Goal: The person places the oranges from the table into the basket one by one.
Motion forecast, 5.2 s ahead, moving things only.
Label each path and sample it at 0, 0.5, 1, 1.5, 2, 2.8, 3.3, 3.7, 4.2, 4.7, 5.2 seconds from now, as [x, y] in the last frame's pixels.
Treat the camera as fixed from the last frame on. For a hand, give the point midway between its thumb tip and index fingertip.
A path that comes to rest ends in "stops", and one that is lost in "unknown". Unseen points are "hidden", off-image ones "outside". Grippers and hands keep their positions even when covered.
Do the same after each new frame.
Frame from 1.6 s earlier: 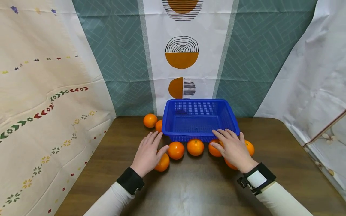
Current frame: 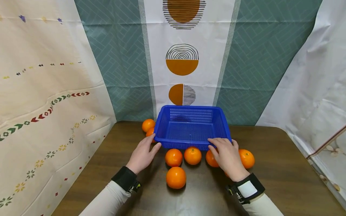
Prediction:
orange: [151, 133] [156, 142] [155, 143] [152, 142] [149, 141] [147, 140] [146, 141] [147, 142] stops
orange: [176, 178] [185, 173] [190, 175] [193, 172] stops
left hand: [156, 139] [156, 138] [157, 139] [155, 139] [150, 140] [146, 140] [146, 141] stops

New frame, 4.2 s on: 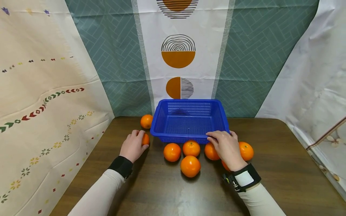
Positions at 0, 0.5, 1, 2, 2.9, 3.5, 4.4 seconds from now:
orange: [143, 140] [143, 140] [142, 140] [140, 129] [146, 121] [151, 120] [162, 122]
left hand: [145, 140] [144, 141] [144, 139] [141, 128] [147, 120] [153, 119] [165, 121]

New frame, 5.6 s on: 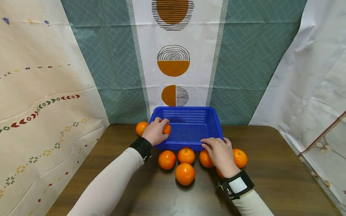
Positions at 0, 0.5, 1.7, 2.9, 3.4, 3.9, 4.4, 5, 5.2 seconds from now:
orange: [165, 130] [166, 132] [165, 135] [165, 135] [165, 136] [162, 138] stops
left hand: [167, 129] [168, 132] [167, 136] [167, 135] [167, 135] [167, 132] [164, 123] [154, 122] [151, 122]

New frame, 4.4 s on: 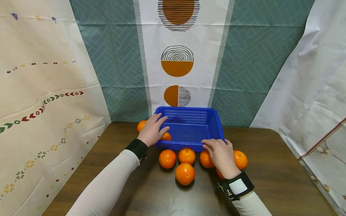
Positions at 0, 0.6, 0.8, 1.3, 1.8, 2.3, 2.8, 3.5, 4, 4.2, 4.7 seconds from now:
left hand: [166, 123] [156, 121] [153, 121] [149, 120] [143, 119] [142, 121] [143, 121] [144, 123] [145, 123] stops

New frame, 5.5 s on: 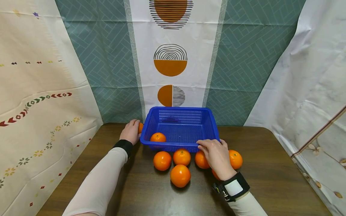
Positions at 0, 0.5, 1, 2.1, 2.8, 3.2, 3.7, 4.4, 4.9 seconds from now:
orange: [139, 128] [138, 128] [139, 128] [137, 129] [134, 124] [132, 122] [133, 119] [138, 114] [147, 114]
left hand: [138, 127] [138, 127] [139, 127] [137, 128] [134, 122] [132, 121] [132, 118] [138, 113] [147, 113]

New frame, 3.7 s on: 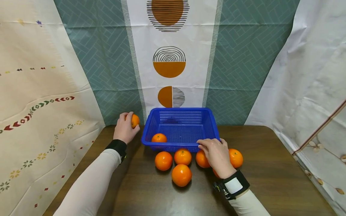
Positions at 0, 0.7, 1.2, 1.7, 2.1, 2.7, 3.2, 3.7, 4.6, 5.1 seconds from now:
orange: [134, 121] [138, 116] [147, 115] [153, 117] [156, 118] [158, 120] [159, 121] [162, 123] [163, 126] [163, 128]
left hand: [133, 119] [138, 114] [147, 114] [154, 115] [157, 117] [158, 118] [160, 119] [163, 122] [165, 126] [165, 126]

